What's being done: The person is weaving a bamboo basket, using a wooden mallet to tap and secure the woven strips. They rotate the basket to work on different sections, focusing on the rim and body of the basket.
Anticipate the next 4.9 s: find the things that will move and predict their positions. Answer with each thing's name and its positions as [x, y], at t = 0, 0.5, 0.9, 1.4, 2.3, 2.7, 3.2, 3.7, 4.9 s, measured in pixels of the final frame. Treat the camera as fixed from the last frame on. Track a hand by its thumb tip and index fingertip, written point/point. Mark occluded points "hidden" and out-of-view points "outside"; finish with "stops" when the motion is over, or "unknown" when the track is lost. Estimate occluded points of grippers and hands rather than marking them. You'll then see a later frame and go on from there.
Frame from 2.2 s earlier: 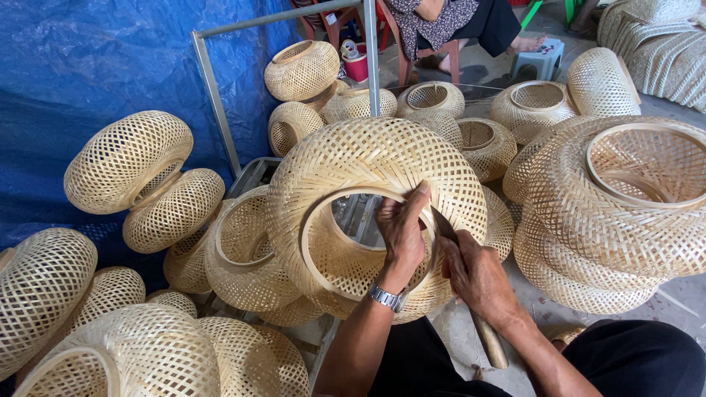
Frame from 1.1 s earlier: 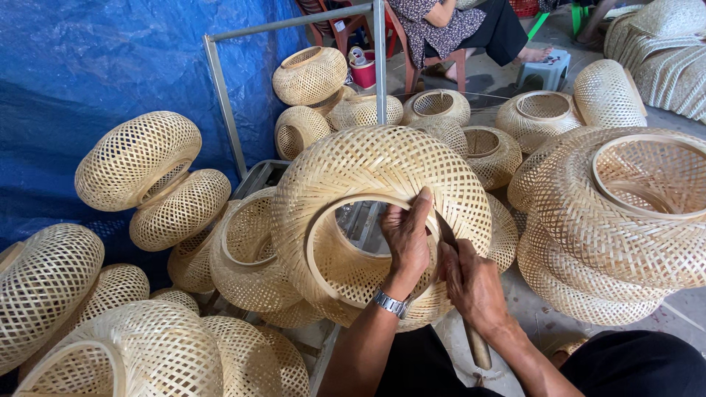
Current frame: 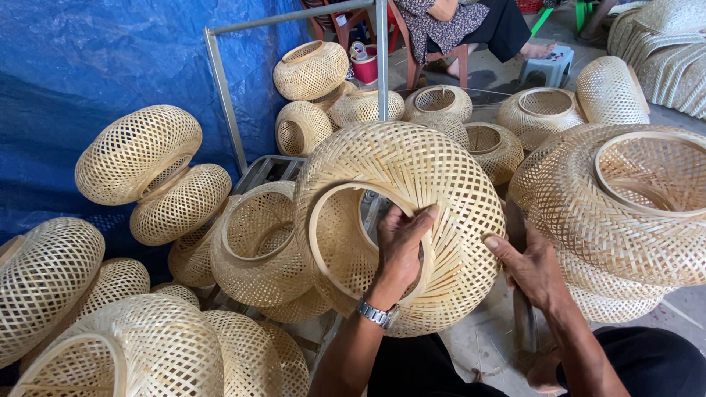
round woven bamboo basket: [399, 227] [407, 219] [418, 211] [431, 211] [442, 212] [479, 218] [484, 226] [422, 187] [405, 195]
knife with wooden handle: [521, 278] [516, 286] [512, 291] [516, 306] [523, 309] [549, 327] [549, 335] [520, 324] [508, 299]
left hand: [431, 212]/[429, 198] [471, 210]/[464, 202] [475, 237]/[466, 208] [491, 246]/[468, 216] [508, 244]/[494, 246] [531, 260]/[522, 253] [520, 246]/[516, 253] [473, 223]/[471, 205] [465, 236]/[454, 212]
right hand: [488, 241]/[499, 224] [502, 251]/[508, 230] [510, 258]/[515, 238] [516, 277]/[518, 259] [527, 282]/[522, 274] [539, 301]/[555, 279] [535, 308]/[564, 284] [530, 277]/[499, 287] [484, 258]/[479, 266]

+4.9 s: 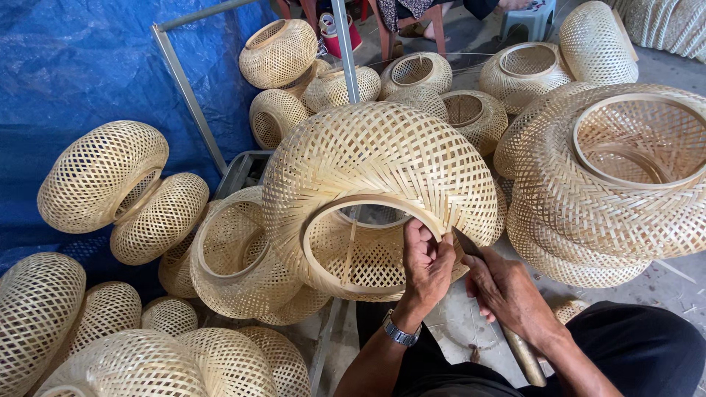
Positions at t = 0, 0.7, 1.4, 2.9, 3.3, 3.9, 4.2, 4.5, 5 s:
round woven bamboo basket: [381, 202] [380, 204] [384, 203] [373, 206] [370, 207] [377, 206] [365, 208] [362, 211] [359, 212]
knife with wooden handle: [498, 305] [497, 304] [521, 262] [531, 302] [522, 311] [514, 288] [512, 297] [483, 275] [467, 275]
left hand: [448, 239]/[434, 215] [455, 237]/[439, 216] [455, 239]/[441, 216] [445, 236]/[438, 227] [446, 237]/[442, 235] [425, 214]/[421, 207] [416, 207]/[413, 201] stops
right hand: [468, 264]/[465, 270] [470, 257]/[472, 267] [481, 236]/[473, 250] [470, 244]/[471, 269] [463, 248]/[464, 274] [455, 242]/[453, 259] [460, 258]/[453, 260] [451, 259]/[447, 233] [447, 253]/[456, 248]

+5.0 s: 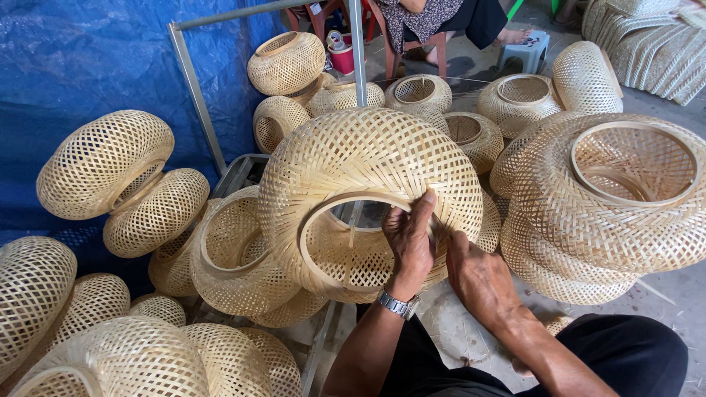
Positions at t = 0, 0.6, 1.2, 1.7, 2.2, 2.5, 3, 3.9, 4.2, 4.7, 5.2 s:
round woven bamboo basket: [371, 205] [367, 211] [373, 208] [368, 207] [379, 206] [383, 205] [394, 209] [391, 205] [385, 205] [384, 204] [378, 200]
knife with wooden handle: [469, 270] [463, 281] [483, 275] [513, 288] [497, 269] [500, 269] [506, 284] [511, 268] [507, 268] [504, 270] [523, 299]
left hand: [428, 199]/[424, 193] [428, 195]/[427, 192] [430, 205]/[433, 194] [410, 203]/[411, 200] [439, 214]/[421, 194] [438, 217]/[427, 195] [372, 185]/[375, 175] [436, 212]/[433, 202] [450, 226]/[439, 203] [454, 236]/[441, 206] [437, 228]/[416, 193]
right hand: [450, 249]/[459, 245] [445, 248]/[455, 247] [447, 243]/[437, 227] [482, 250]/[473, 238] [459, 251]/[483, 205] [465, 249]/[483, 207] [475, 261]/[490, 224] [466, 240]/[493, 195] [467, 237]/[492, 200] [483, 228]/[494, 204] [502, 249]/[493, 245]

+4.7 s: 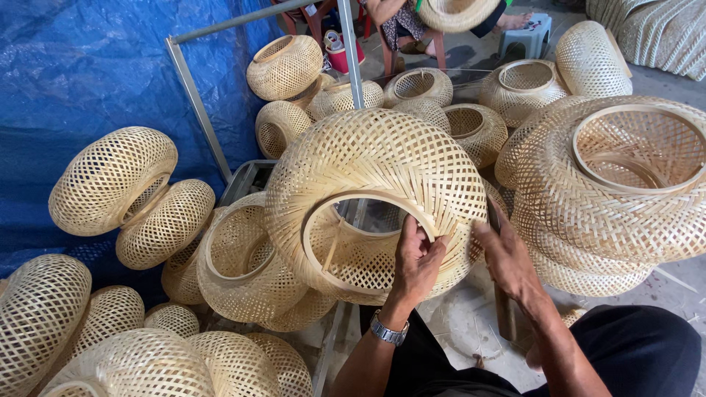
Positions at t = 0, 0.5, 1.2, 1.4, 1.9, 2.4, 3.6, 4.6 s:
knife with wooden handle: [501, 270] [520, 299] [518, 273] [522, 265] [511, 240] [487, 218] [484, 219] hidden
left hand: [447, 237]/[433, 208] [429, 231]/[407, 195] [429, 233]/[400, 193] [428, 232]/[404, 195] [420, 228]/[405, 202] [419, 230]/[410, 205] [416, 227]/[409, 203] [417, 225]/[400, 201]
right hand: [477, 228]/[489, 202] [497, 249]/[490, 245] [466, 248]/[481, 245] [463, 242]/[486, 237] [469, 226]/[471, 210] [443, 246]/[421, 205] [436, 247]/[410, 217] [488, 212]/[483, 178]

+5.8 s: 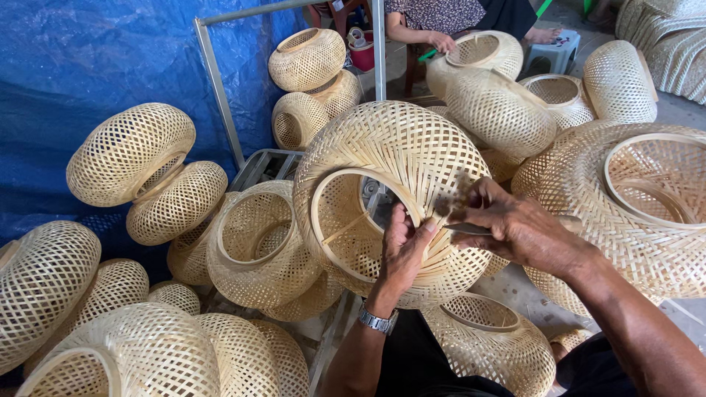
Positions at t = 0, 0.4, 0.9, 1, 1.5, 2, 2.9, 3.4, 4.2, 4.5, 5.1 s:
round woven bamboo basket: [394, 204] [390, 204] [382, 204] [374, 208] [368, 210] [366, 213] [369, 213] [370, 211] [368, 219] [364, 220] [361, 222]
knife with wooden handle: [511, 227] [529, 235] [521, 260] [525, 267] [487, 294] [479, 302] [502, 303] [493, 292] [485, 294] [496, 286] [489, 290]
left hand: [431, 223]/[426, 201] [438, 230]/[422, 205] [440, 230]/[420, 205] [436, 228]/[415, 207] [427, 228]/[411, 213] [426, 232]/[407, 212] [445, 226]/[423, 200] [448, 227]/[424, 199] [452, 243]/[434, 211] [448, 243]/[428, 209] [444, 242]/[419, 205]
right hand: [458, 254]/[441, 223] [481, 226]/[482, 205] [485, 233]/[502, 210] [504, 228]/[502, 217] [461, 268]/[449, 226] [455, 274]/[444, 228] [484, 265]/[474, 254] [460, 251]/[463, 251] [461, 249]/[474, 249] [463, 245]/[456, 249] [458, 249]/[464, 252]

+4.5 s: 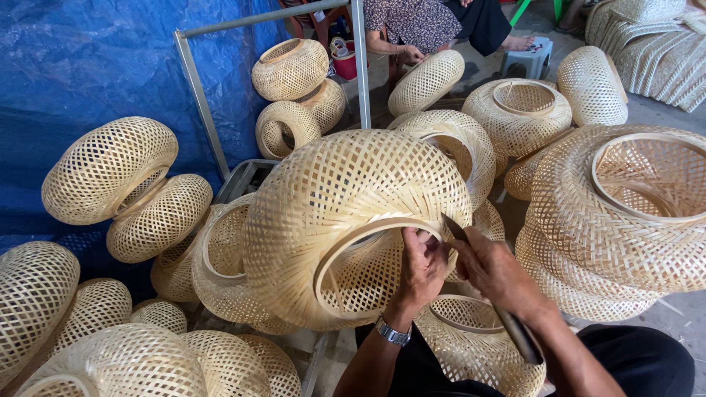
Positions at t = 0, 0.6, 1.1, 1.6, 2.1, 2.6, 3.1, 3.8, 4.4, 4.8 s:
round woven bamboo basket: [359, 228] [355, 230] [353, 230] [353, 230] [352, 229] [354, 229] [353, 227] [354, 227] [357, 226] [371, 217]
knife with wooden handle: [491, 288] [485, 293] [484, 292] [491, 284] [477, 298] [483, 292] [484, 285] [473, 290] [482, 277] [498, 272]
left hand: [442, 248]/[422, 215] [438, 246]/[412, 211] [435, 245]/[413, 212] [437, 246]/[413, 211] [434, 244]/[411, 208] [430, 247]/[407, 208] [432, 245]/[405, 205] [432, 243]/[406, 205] [429, 244]/[411, 206] [437, 235]/[420, 194]
right hand: [457, 249]/[450, 253] [452, 253]/[458, 255] [447, 248]/[457, 253] [456, 253]/[439, 232] [442, 258]/[431, 253] [445, 251]/[429, 253] [448, 255]/[439, 234] [443, 252]/[453, 253] [449, 242]/[433, 249] [455, 235]/[438, 225]

